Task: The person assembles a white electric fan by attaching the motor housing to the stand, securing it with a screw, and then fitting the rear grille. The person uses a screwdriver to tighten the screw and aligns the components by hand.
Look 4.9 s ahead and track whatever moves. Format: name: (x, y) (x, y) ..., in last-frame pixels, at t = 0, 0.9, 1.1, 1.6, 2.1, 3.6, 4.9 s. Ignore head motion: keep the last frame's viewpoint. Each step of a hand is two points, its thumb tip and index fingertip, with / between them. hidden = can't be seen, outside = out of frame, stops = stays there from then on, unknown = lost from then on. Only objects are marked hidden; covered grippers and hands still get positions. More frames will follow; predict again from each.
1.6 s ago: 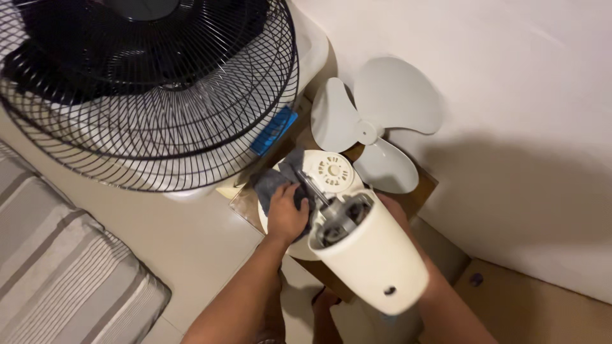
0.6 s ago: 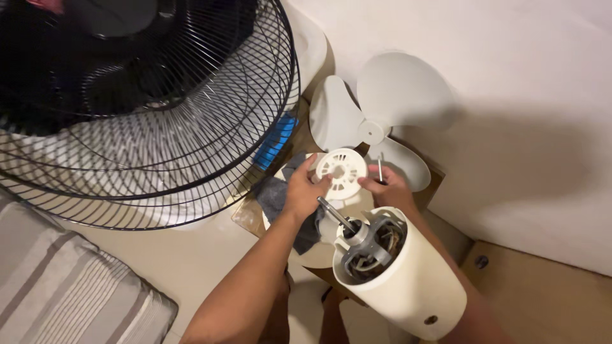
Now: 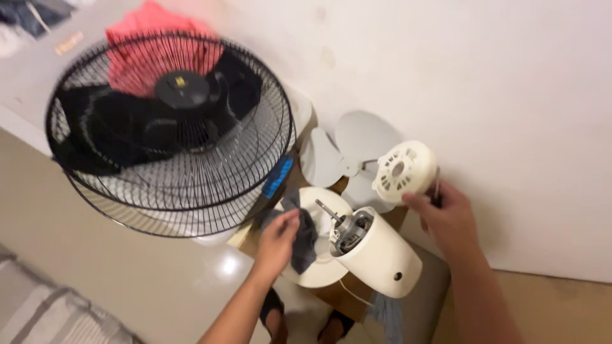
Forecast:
round white vented motor cover: (404, 171) (315, 211) (312, 195) (345, 220) (353, 225) (369, 222) (370, 220)
white fan body with motor and stand: (359, 248) (359, 248) (359, 248) (364, 245) (364, 247) (385, 243) (378, 248)
small black-handled screwdriver: (437, 189) (383, 289) (417, 275) (427, 262) (425, 261) (388, 176) hidden
left hand: (297, 220)/(299, 213) (321, 233)/(303, 192) (317, 211)/(304, 182) (345, 235)/(342, 207) (357, 246)/(345, 210) (342, 223)/(349, 222) (370, 216)/(355, 206)
right hand: (406, 198)/(412, 198) (353, 280)/(349, 267) (392, 268)/(390, 259) (400, 257)/(416, 244) (402, 255)/(413, 244) (364, 198)/(361, 207) (408, 226)/(385, 237)

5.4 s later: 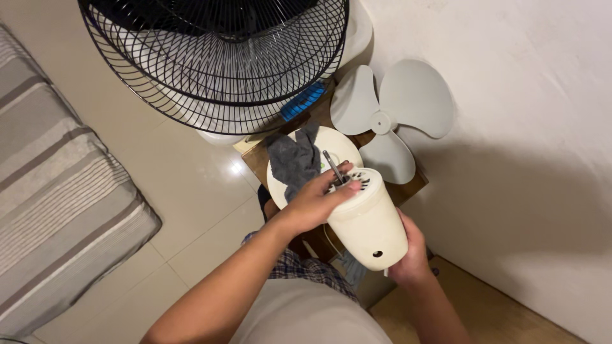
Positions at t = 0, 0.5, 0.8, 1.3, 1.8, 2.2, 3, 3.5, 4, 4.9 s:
round white vented motor cover: (360, 187) (347, 188) (340, 185) (334, 179) (336, 184) (336, 183) (333, 182) (335, 181) (338, 182) (333, 176)
white fan body with motor and stand: (363, 220) (350, 211) (342, 204) (334, 195) (336, 200) (336, 200) (333, 197) (336, 197) (339, 200) (333, 194)
small black-handled screwdriver: hidden hidden (375, 154) (373, 151) (370, 153) (370, 150) (381, 154) (376, 151) (362, 153) (384, 152)
left hand: (350, 184)/(350, 171) (328, 181)/(334, 189) (332, 180)/(337, 184) (330, 179)/(338, 184) (332, 180)/(340, 188) (334, 181)/(340, 189) (333, 182)/(339, 186) (335, 183)/(341, 189) (335, 184)/(343, 188) (303, 167)/(298, 151)
right hand: (397, 212)/(377, 206) (395, 169)/(384, 180) (368, 161)/(362, 168) (369, 160)/(364, 167) (362, 163)/(362, 170) (364, 161)/(370, 166) (372, 166)/(367, 168) (370, 165)/(367, 168) (362, 166)/(361, 171) (377, 146)/(371, 161)

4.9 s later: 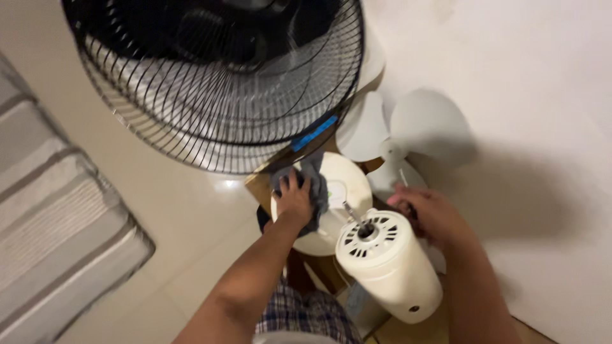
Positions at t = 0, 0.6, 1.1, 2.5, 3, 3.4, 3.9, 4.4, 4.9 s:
round white vented motor cover: (372, 239) (372, 239) (372, 239) (349, 231) (342, 200) (316, 197) (329, 205) (344, 220) (344, 213)
white fan body with motor and stand: (378, 266) (378, 266) (378, 266) (361, 258) (361, 239) (346, 238) (358, 238) (368, 239) (371, 234)
small black-handled screwdriver: (408, 196) (446, 186) (484, 157) outside (358, 314) (357, 310) (358, 312) (360, 311) (368, 324)
dark grey cloth: (306, 188) (312, 190) (210, 25) hidden hidden hidden hidden hidden hidden
white power cord: hidden (336, 301) hidden (347, 307) (344, 294) (345, 291) (351, 287) (361, 277) (371, 284)
left hand: (310, 202)/(304, 183) (303, 197)/(300, 191) outside (332, 277)/(356, 242) (333, 261)/(343, 239) (329, 261)/(338, 241) (347, 270)/(353, 247) (371, 276)/(365, 249) (362, 274)/(365, 251)
right hand: (400, 188)/(392, 204) (438, 179)/(420, 190) (472, 153)/(439, 163) (356, 335)/(355, 330) (350, 314)/(354, 312) (352, 313)/(356, 314) (351, 314)/(361, 311) (356, 311)/(361, 313) (365, 320)/(365, 322)

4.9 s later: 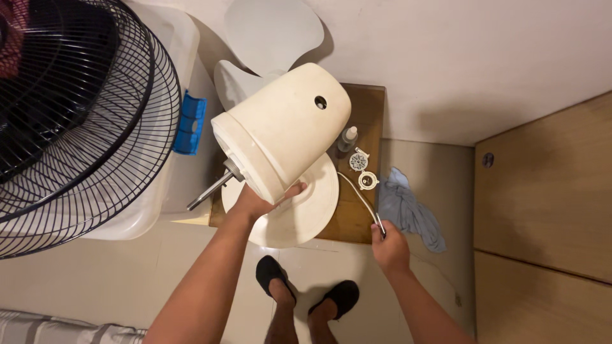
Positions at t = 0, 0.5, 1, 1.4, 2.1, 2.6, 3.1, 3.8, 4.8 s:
round white vented motor cover: (244, 160) (248, 154) (251, 153) (254, 157) (261, 153) (226, 158) (211, 162) (206, 164) (206, 165)
white fan body with motor and stand: (282, 153) (276, 140) (269, 134) (271, 138) (264, 137) (223, 166) (205, 176) (199, 190) (203, 226)
small black-handled screwdriver: (381, 226) (377, 226) (377, 233) (387, 245) (370, 239) (326, 176) (291, 166) (288, 167) (280, 168)
white power cord: (360, 196) (354, 190) (354, 190) (356, 198) (331, 220) stops
left hand: (304, 188)/(295, 170) (309, 172)/(290, 157) (307, 157)/(282, 148) (306, 169)/(296, 155) (298, 170)/(282, 156) (173, 181)/(154, 154) (163, 180)/(153, 158) (151, 171)/(116, 124) (156, 171)/(142, 122)
right hand: (374, 225)/(378, 227) (372, 229)/(378, 230) (371, 231)/(376, 236) (372, 244)/(381, 255) (356, 238)/(364, 244) (300, 176)/(309, 148) (255, 164)/(266, 139) (254, 162)/(265, 133) (242, 160)/(254, 125)

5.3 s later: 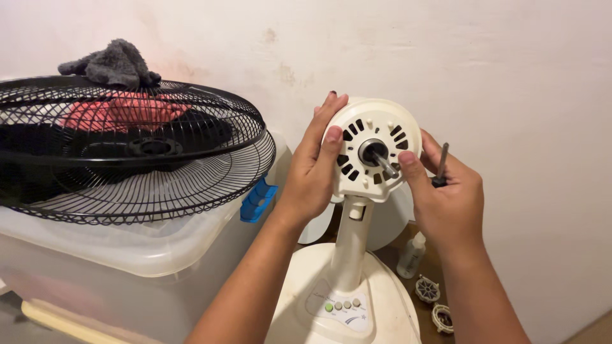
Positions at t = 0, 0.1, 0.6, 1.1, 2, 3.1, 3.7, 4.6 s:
white fan body with motor and stand: (352, 234) (352, 234) (352, 239) (350, 244) (352, 246) (355, 243) stops
small black-handled screwdriver: (441, 167) (445, 168) (448, 169) (456, 167) (451, 170) (458, 163) (456, 173) (444, 163)
left hand: (337, 131)/(345, 100) (337, 131)/(346, 101) (334, 132)/(347, 101) (337, 129)/(348, 105) (338, 129)/(347, 105) (348, 130)/(339, 115) (348, 127)/(340, 123) (347, 118)/(335, 117)
right hand: (403, 152)/(411, 127) (404, 154)/(413, 129) (408, 155)/(415, 129) (415, 152)/(415, 134) (411, 155)/(414, 134) (421, 142)/(421, 141) (421, 151)/(421, 143) (412, 144)/(415, 141)

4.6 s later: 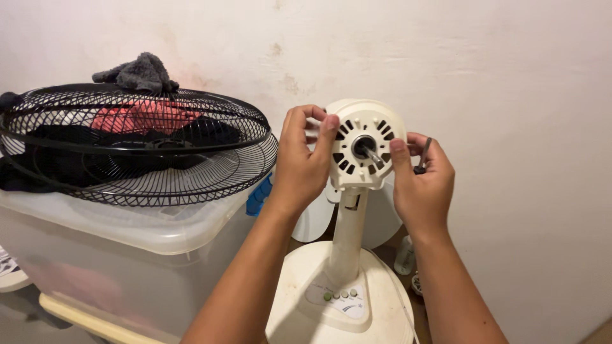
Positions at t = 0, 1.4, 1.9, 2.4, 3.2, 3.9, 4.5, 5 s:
small black-handled screwdriver: (423, 158) (427, 153) (428, 154) (407, 182) (401, 192) (405, 188) (409, 147) (419, 133)
left hand: (337, 118)/(328, 119) (350, 118)/(344, 100) (352, 117)/(345, 98) (348, 133)/(343, 100) (346, 183)/(313, 129) (341, 178)/(330, 158) (337, 114)/(345, 97) (336, 111)/(348, 98)
right hand: (394, 140)/(399, 139) (399, 137)/(402, 141) (403, 137)/(403, 144) (376, 171)/(380, 171) (374, 177)/(378, 177) (374, 176)/(389, 156) (407, 125)/(379, 145) (402, 118)/(381, 141)

